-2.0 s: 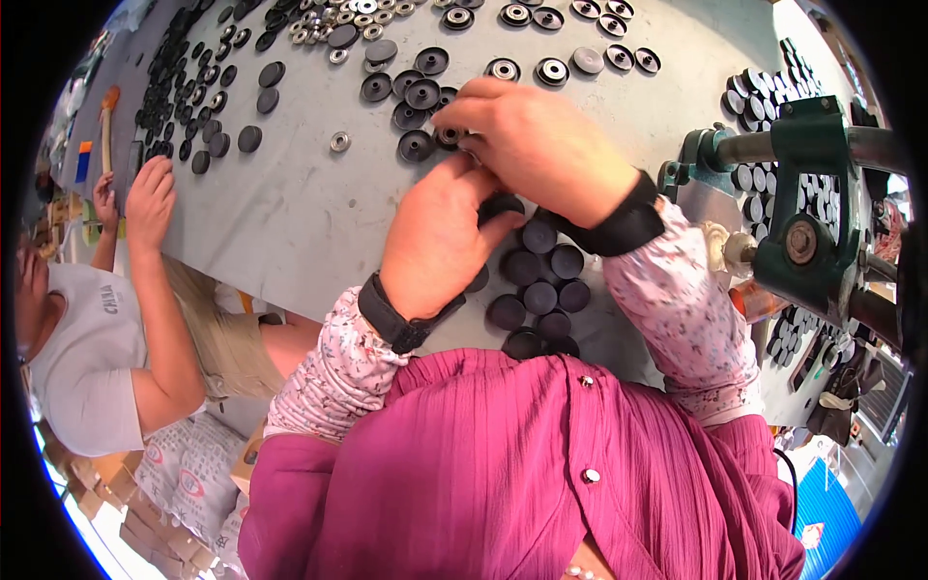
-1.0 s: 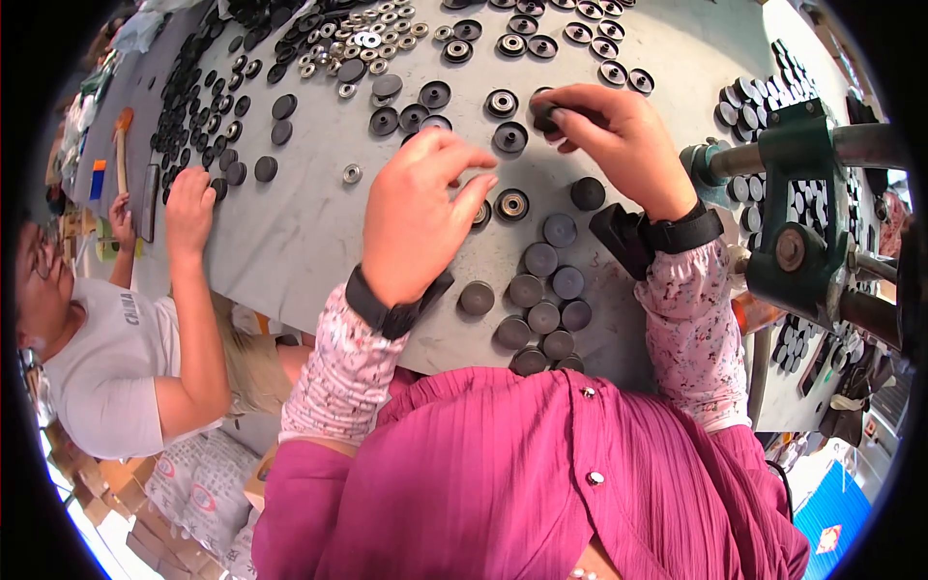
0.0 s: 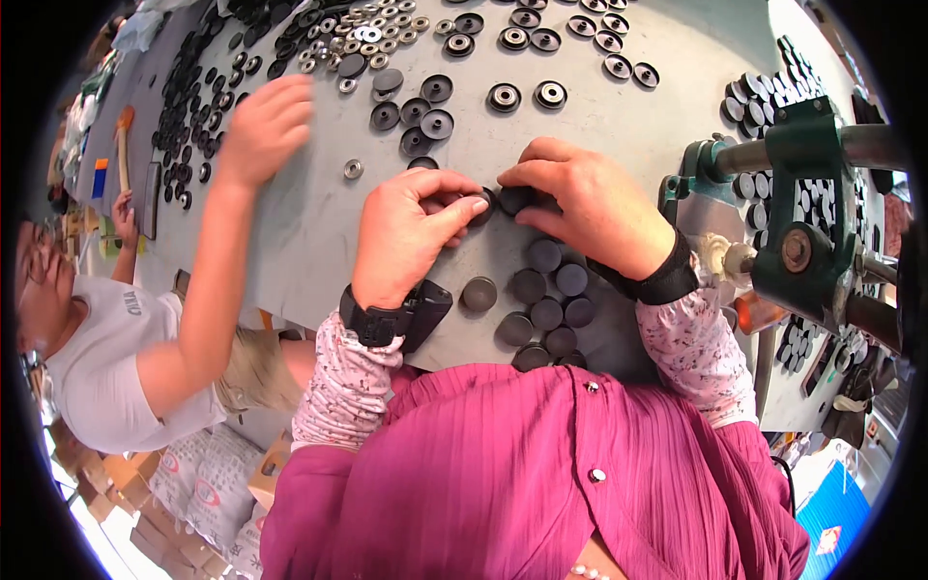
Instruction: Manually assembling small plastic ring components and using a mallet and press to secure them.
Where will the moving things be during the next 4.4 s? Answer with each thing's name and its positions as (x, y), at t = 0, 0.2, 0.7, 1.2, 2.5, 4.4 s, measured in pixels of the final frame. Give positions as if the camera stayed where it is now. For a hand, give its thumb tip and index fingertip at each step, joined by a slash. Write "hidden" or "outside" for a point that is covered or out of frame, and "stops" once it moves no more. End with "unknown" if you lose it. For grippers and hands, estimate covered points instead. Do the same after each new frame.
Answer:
black round plastic cap: (477, 206) (477, 203) (477, 200) (480, 224) stops
left hand: (479, 203)/(477, 191) (482, 200)/(479, 184) (481, 192)/(472, 186) (435, 199)/(417, 172) (504, 91)/(501, 86) (472, 139)/(470, 132)
right hand: (528, 214)/(513, 184) (524, 221)/(517, 195) (470, 137)/(466, 122) (568, 160)/(562, 136) (550, 109)/(542, 81) (580, 109)/(576, 71)

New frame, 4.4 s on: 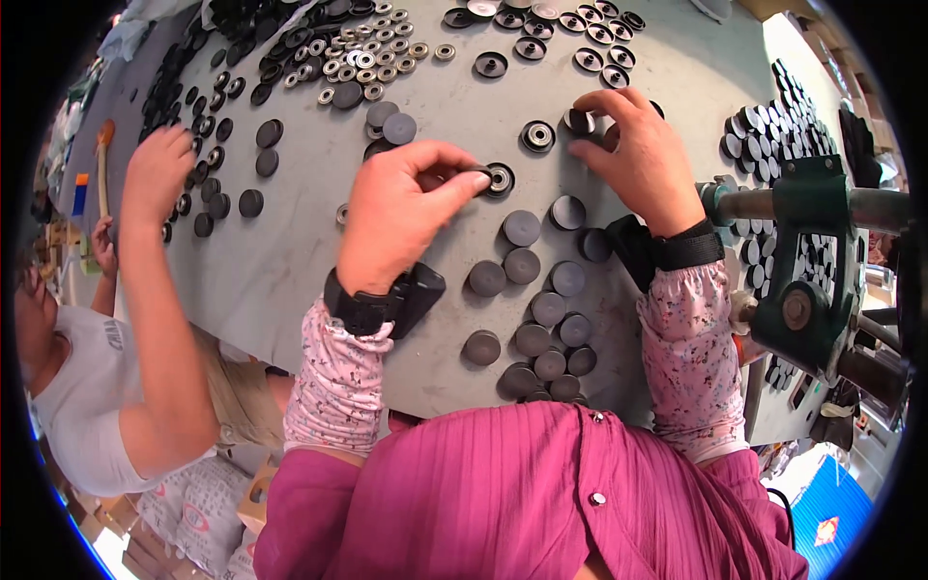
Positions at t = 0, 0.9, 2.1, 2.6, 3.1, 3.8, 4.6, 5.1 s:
black round plastic cap: (579, 122) (525, 124) hidden hidden hidden (558, 205) stops
black round plastic cap: (476, 178) (494, 171) hidden hidden hidden (501, 182) stops
left hand: (476, 181)/(473, 172) (499, 166)/(492, 157) (485, 130)/(479, 115) (504, 149)/(498, 123) (604, 355)/(607, 333) (666, 330)/(680, 286) (685, 301)/(701, 266) (568, 269)/(574, 224)
right hand: (585, 147)/(583, 106) (530, 140)/(535, 108) (639, 376)/(637, 358) (641, 365)/(636, 345) (621, 386)/(621, 357) (685, 347)/(667, 355) unknown

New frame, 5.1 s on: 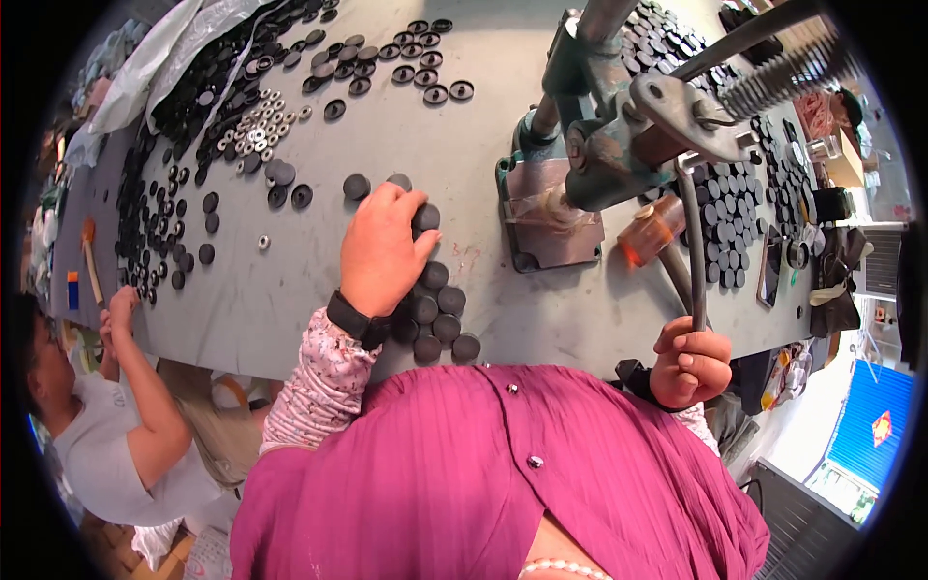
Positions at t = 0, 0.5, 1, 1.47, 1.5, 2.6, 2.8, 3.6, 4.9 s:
press lever with red ball knob: (696, 261) (788, 194) (700, 267) (771, 224) (779, 221) (767, 223) (775, 220) (706, 256) (734, 253)
black round plastic cap: (425, 217) (543, 209) hidden hidden hidden hidden hidden hidden hidden
black round plastic cap: (399, 184) (399, 184) (405, 185) (519, 214) (532, 215) hidden hidden hidden hidden
black round plastic cap: (412, 239) (412, 239) (412, 239) (412, 239) (412, 239) (411, 244) (512, 224) hidden hidden
left hand: (431, 233)/(423, 197) (563, 222)/(549, 191) (423, 189)/(412, 160) (520, 231)/(517, 186) (536, 235)/(533, 187) (418, 254)/(414, 225) (515, 246)/(513, 211) (365, 185)/(336, 168) (384, 219)/(363, 203)

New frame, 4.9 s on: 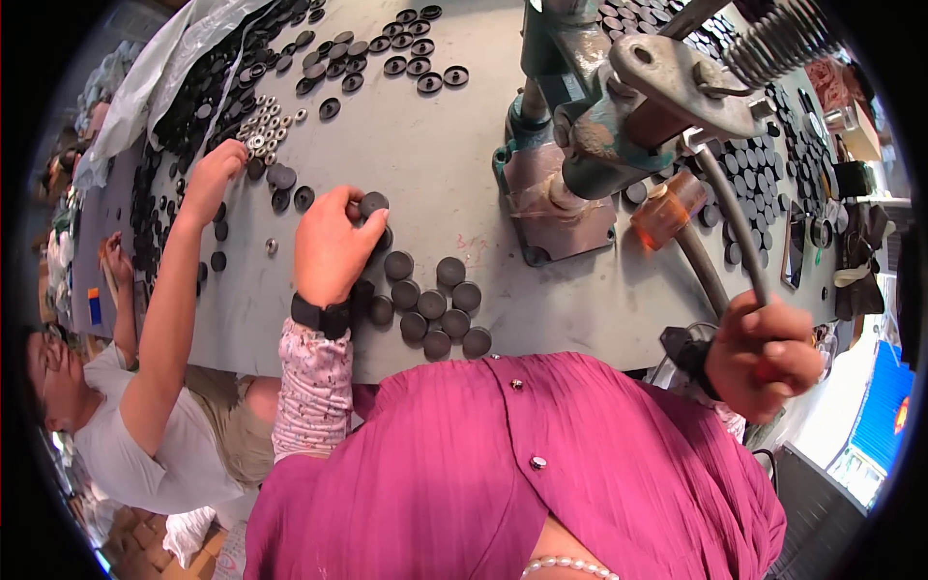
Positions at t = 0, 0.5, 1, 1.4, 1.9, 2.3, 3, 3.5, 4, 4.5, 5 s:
press lever with red ball knob: (741, 232) (774, 205) (709, 229) (751, 229) (772, 205) (774, 205) (776, 207) (707, 234) (767, 208) (788, 186) (708, 235)
black round plastic cap: (373, 207) (539, 201) hidden hidden hidden hidden hidden hidden hidden hidden hidden
black round plastic cap: (377, 237) (377, 237) (377, 237) (377, 237) (377, 237) (377, 237) (377, 237) (377, 237) (382, 236) (548, 197) hidden
black round plastic cap: (451, 271) (453, 272) (455, 272) (457, 272) (504, 234) (541, 198) (534, 201) hidden hidden hidden hidden
black round plastic cap: (399, 265) (399, 265) (399, 265) (399, 265) (399, 265) (399, 265) (399, 265) (399, 265) (399, 265) (399, 265) (429, 248)
left hand: (382, 218)/(361, 204) (554, 218)/(543, 180) (543, 234)/(535, 179) (470, 287)/(455, 256) (515, 249)/(514, 204) (558, 220)/(531, 167) (569, 217)/(541, 161) (489, 222)/(469, 174) (389, 239)/(375, 218) (572, 213)/(555, 151) (512, 232)/(504, 174)
right hand: (778, 421)/(778, 351) (881, 371)/(851, 279) (721, 393)/(724, 342) (810, 413)/(802, 338) (880, 371)/(855, 278) (879, 377)/(855, 280) (877, 376)/(853, 280) (709, 380)/(713, 337) (865, 385)/(851, 287) unknown

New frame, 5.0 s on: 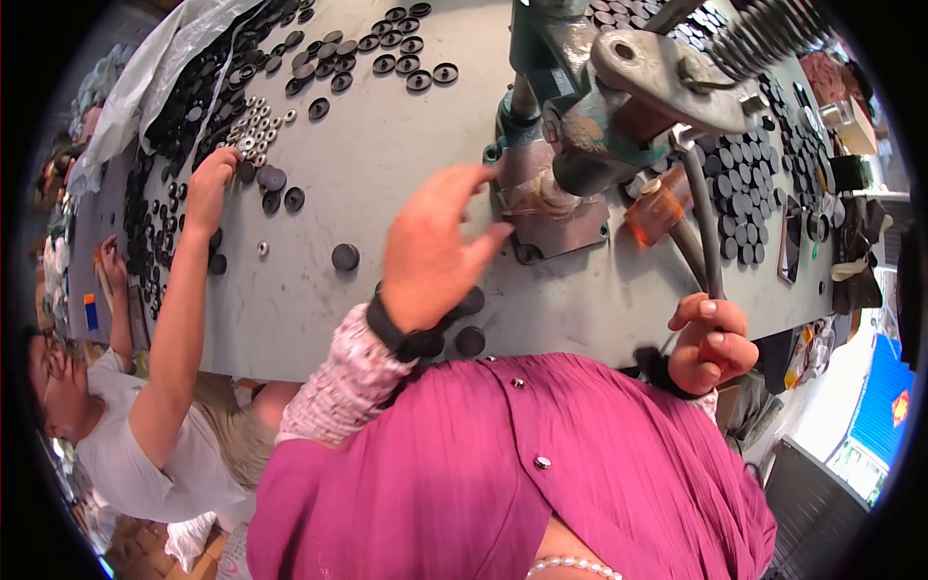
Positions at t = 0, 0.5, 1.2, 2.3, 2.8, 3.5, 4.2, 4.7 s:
press lever with red ball knob: (706, 232) (768, 206) (744, 226) (766, 204) (714, 226) (764, 209) (728, 217) (759, 210)
black round plastic cap: (419, 251) (443, 236) hidden hidden hidden hidden hidden hidden
black round plastic cap: (470, 300) (470, 300) hidden (547, 207) hidden hidden hidden hidden
black round plastic cap: (470, 341) (470, 341) (470, 341) (470, 341) (470, 341) (496, 276) hidden hidden
left hand: (503, 231)/(493, 172) (448, 248)/(437, 222) (529, 237)/(517, 190) (551, 224)/(536, 188) (521, 256)/(521, 201) (505, 306)/(521, 269) (530, 232)/(513, 179) (444, 331)/(456, 290)
right hand: (714, 382)/(716, 331) (872, 382)/(857, 282) (782, 409)/(782, 332) (860, 397)/(844, 298) (737, 397)/(741, 335) (860, 405)/(845, 305) (761, 405)/(767, 336) (840, 421)/(839, 315)

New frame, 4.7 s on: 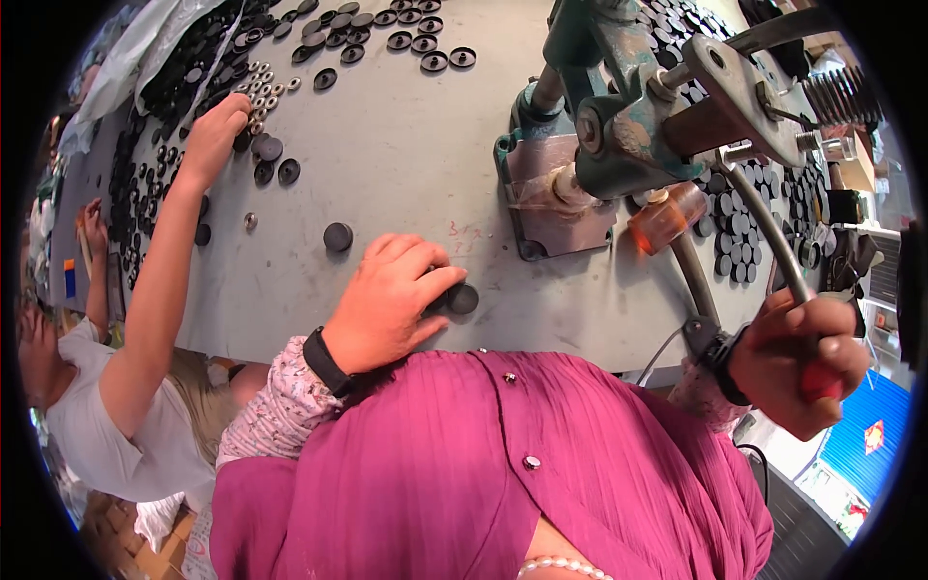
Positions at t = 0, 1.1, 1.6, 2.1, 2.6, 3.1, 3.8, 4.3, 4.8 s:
press lever with red ball knob: (771, 235) (720, 251) (781, 234) (782, 232) (717, 241) (798, 211) (725, 246) (772, 232) (779, 232)
black round plastic cap: (338, 236) (338, 236) (338, 236) (338, 236) (390, 224) (450, 212) hidden hidden hidden
black round plastic cap: hidden hidden (457, 272) (545, 192) hidden hidden hidden hidden hidden
black round plastic cap: hidden hidden hidden (409, 262) (409, 262) hidden hidden (461, 248) (549, 192)
left hand: (436, 320)/(455, 279) (477, 267)/(480, 205) (446, 291)/(455, 252) (558, 211)/(552, 176) (390, 220)/(376, 178) (450, 233)/(455, 191) (481, 226)/(460, 178) (472, 259)/(461, 227) (567, 210)/(552, 171)
right hand: (827, 441)/(835, 343) (708, 404)/(720, 352) (851, 436)/(859, 323) (855, 430)/(857, 319) (720, 396)/(726, 339) (884, 344)/(876, 280) (720, 418)/(736, 357) (839, 428)/(840, 334) (849, 434)/(846, 329)

